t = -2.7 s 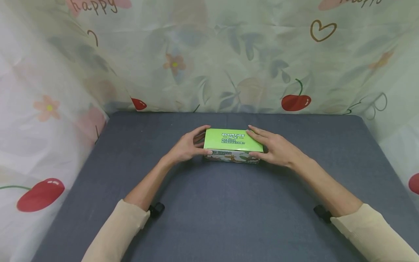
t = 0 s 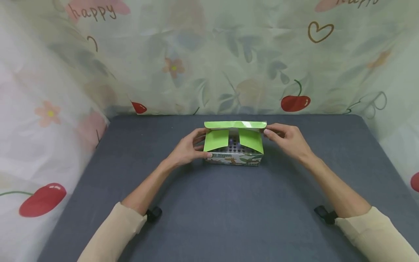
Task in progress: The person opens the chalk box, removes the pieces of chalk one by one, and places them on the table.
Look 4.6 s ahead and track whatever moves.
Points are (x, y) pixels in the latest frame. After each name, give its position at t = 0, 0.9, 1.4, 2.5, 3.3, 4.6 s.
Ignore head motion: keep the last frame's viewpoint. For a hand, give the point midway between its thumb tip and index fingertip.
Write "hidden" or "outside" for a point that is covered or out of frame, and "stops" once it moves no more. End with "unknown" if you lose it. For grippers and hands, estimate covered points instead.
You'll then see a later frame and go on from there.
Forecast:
left hand: (211, 141) (211, 139) (212, 138) (213, 139) (212, 138) (199, 129)
right hand: (261, 132) (256, 134) (254, 137) (253, 139) (253, 139) (266, 134)

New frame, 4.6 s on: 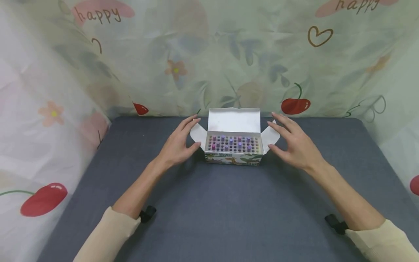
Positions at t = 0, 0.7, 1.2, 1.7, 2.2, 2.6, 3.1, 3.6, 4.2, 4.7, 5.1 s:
left hand: (201, 131) (198, 139) (204, 141) (208, 141) (212, 139) (215, 139) stops
right hand: (267, 135) (272, 142) (267, 146) (266, 144) (261, 144) (256, 144) (249, 148) (248, 149) (249, 144) (247, 139) (246, 137)

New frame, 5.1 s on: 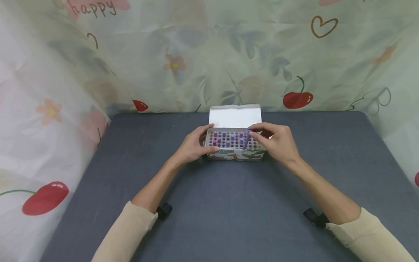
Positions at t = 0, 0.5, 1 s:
dark purple chalk stick: (247, 140) (237, 153) (226, 171)
right hand: (247, 133) (239, 142) (227, 157)

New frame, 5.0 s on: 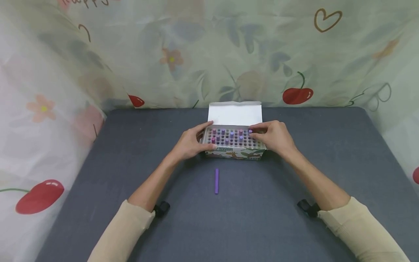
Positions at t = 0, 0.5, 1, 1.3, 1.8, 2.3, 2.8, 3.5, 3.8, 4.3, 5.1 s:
light purple chalk stick: (250, 132) (251, 133) (251, 132) (251, 129) (252, 127) (247, 145) (240, 158) (227, 172) (225, 178) (224, 180) (221, 181)
right hand: (248, 133) (247, 133) (248, 132) (248, 127) (252, 120) (248, 132) (241, 144) (227, 159) (225, 164) stops

